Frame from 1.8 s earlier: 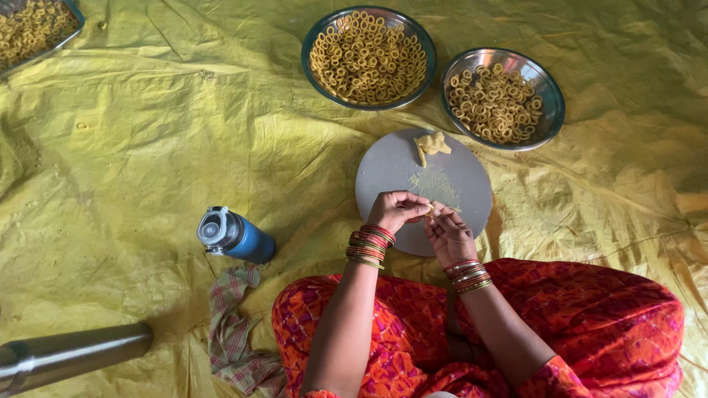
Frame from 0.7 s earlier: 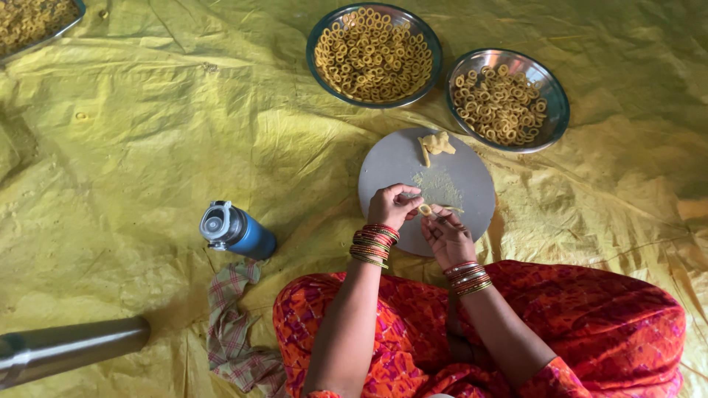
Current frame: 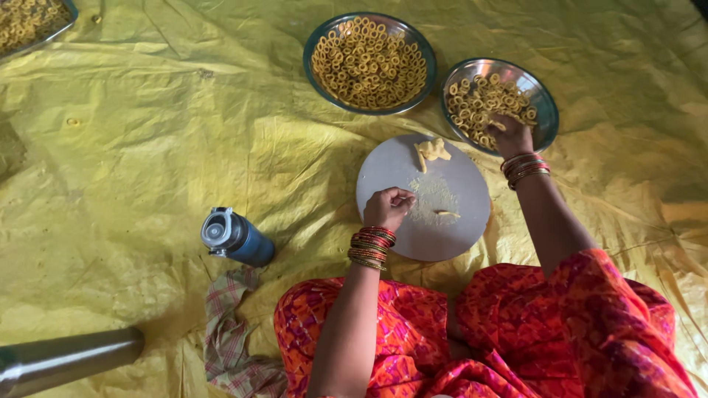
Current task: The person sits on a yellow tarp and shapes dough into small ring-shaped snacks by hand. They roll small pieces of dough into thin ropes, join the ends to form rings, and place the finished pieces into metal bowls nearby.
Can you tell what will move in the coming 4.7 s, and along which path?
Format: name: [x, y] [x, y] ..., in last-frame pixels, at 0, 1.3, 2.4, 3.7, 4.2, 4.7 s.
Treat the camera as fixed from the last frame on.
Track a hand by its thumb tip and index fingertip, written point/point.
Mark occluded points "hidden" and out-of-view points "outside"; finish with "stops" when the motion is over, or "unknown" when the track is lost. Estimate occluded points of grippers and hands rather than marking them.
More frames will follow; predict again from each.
short dough strip shaped into a ring: [447, 214] [416, 213] [418, 210] [423, 208] [421, 210] [418, 212]
left hand: [414, 200]/[412, 198] [409, 217]/[411, 211] [408, 210]/[411, 203] [418, 208]/[417, 202] [416, 210]/[415, 201] [411, 210]/[415, 200]
right hand: [485, 125]/[491, 114] [422, 224]/[424, 206] [429, 218]/[424, 210] [424, 214]/[425, 210] [426, 214]/[426, 210] [427, 212]/[421, 212]

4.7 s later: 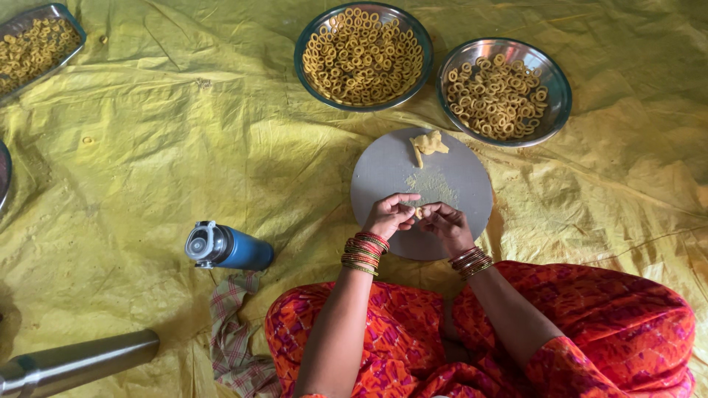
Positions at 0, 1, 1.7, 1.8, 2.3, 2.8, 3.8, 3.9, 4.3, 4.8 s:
thick yellow dough rope: [418, 157] [418, 157] [418, 157] [422, 164] [439, 212] [412, 212] [384, 204] stops
left hand: [413, 209]/[417, 198] [410, 211]/[413, 204] [401, 197]/[398, 191] [401, 199]/[395, 189] [398, 196]/[396, 193] [389, 212]/[395, 202] [381, 215]/[369, 198] [379, 212]/[368, 197] [380, 216]/[369, 199] [379, 222]/[367, 200]
right hand: [429, 211]/[422, 211] [429, 213]/[422, 211] [432, 166]/[440, 163] [424, 170]/[436, 163] [459, 217]/[460, 203] [438, 217]/[436, 215] [391, 208]/[403, 168] [390, 209]/[405, 168] [427, 259]/[429, 220] [421, 200]/[454, 175]

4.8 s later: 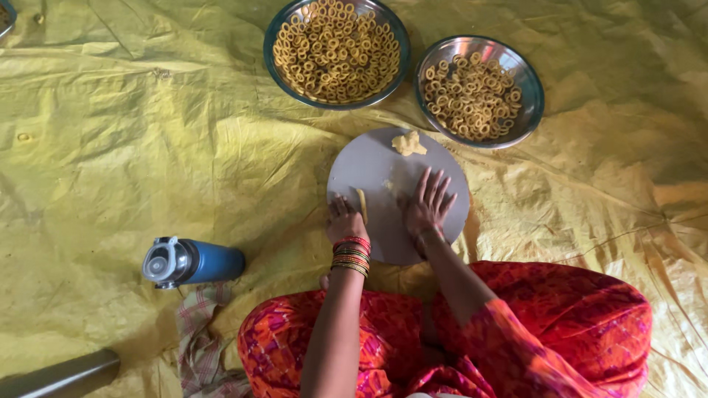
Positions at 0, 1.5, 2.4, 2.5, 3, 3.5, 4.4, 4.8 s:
left hand: [353, 219]/[341, 196] [354, 218]/[342, 196] [343, 218]/[335, 200] [343, 219]/[333, 200] [340, 215]/[333, 198] [339, 225]/[331, 201] [365, 237]/[330, 197] [348, 243]/[333, 204]
right hand: [397, 196]/[430, 171] [382, 222]/[389, 181] [359, 193]/[363, 153] [364, 210]/[374, 169] [381, 250]/[408, 213] [401, 162]/[425, 129] [362, 232]/[376, 189] [345, 175]/[353, 141]

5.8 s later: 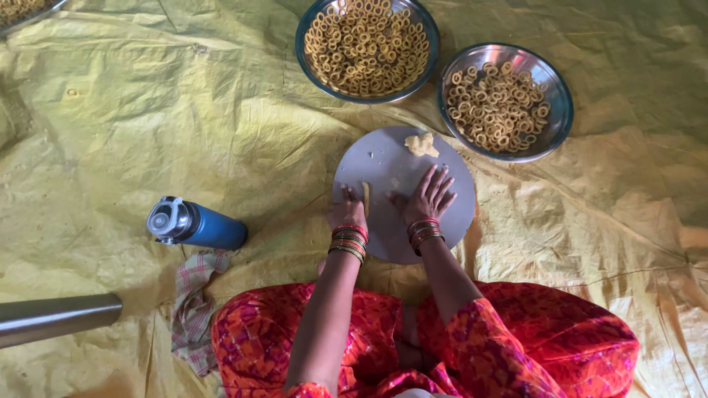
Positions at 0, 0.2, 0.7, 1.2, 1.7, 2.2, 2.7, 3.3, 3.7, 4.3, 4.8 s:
left hand: [350, 208]/[347, 184] [350, 205]/[347, 186] [351, 208]/[347, 186] [349, 209]/[348, 187] [349, 207]/[347, 185] [350, 208]/[346, 185] [347, 204]/[344, 186] [352, 208]/[346, 185] [355, 222]/[346, 190] [351, 208]/[355, 189] [347, 206]/[346, 187]
right hand: [389, 196]/[437, 168] [386, 218]/[430, 186] [388, 226]/[434, 199] [394, 179]/[447, 159] [396, 185]/[446, 161] [397, 186]/[442, 161] [393, 181]/[421, 160] [372, 203]/[381, 173] [355, 154]/[362, 125] [394, 203]/[401, 172] [430, 192]/[453, 165]

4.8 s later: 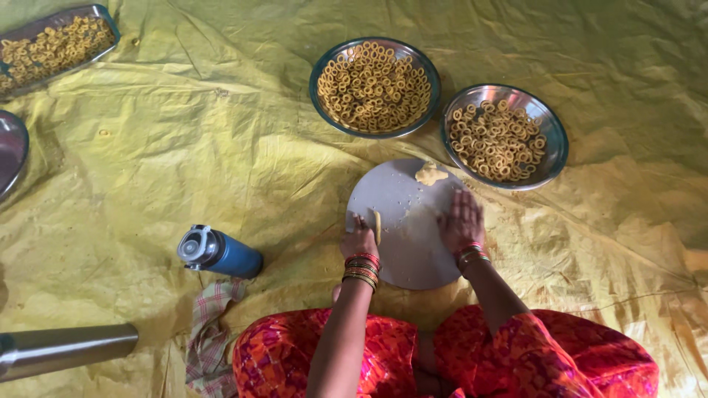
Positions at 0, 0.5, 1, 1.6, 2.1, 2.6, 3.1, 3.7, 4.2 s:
left hand: [360, 230]/[358, 212] [361, 233]/[359, 213] [362, 232]/[359, 214] [363, 231]/[359, 209] [368, 224]/[361, 207] [368, 256]/[361, 213] [365, 230]/[366, 214] [368, 229]/[366, 214] [368, 231]/[366, 226]
right hand: [439, 214]/[458, 188] [412, 296]/[396, 278] [400, 216]/[404, 186] [403, 267]/[396, 235] [403, 258]/[394, 243] [396, 295]/[379, 272] [408, 219]/[452, 202] [416, 212]/[418, 210] [416, 209]/[416, 205]

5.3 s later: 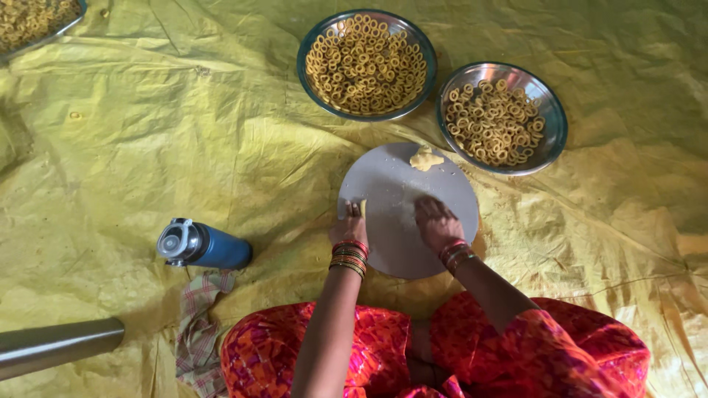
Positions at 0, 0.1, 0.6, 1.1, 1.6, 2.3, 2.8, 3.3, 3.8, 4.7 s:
left hand: [363, 239]/[355, 199] [367, 246]/[353, 200] [355, 220]/[353, 197] [359, 225]/[354, 201] [373, 245]/[357, 198] [369, 247]/[353, 198] [359, 225]/[354, 197] stops
right hand: [421, 224]/[412, 208] [418, 214]/[419, 196] [405, 212]/[416, 188] [388, 230]/[385, 203] [437, 185]/[460, 165] [433, 188]/[456, 166] [423, 242]/[420, 221] [400, 242]/[431, 214] [399, 236]/[434, 201] [401, 248]/[432, 214]

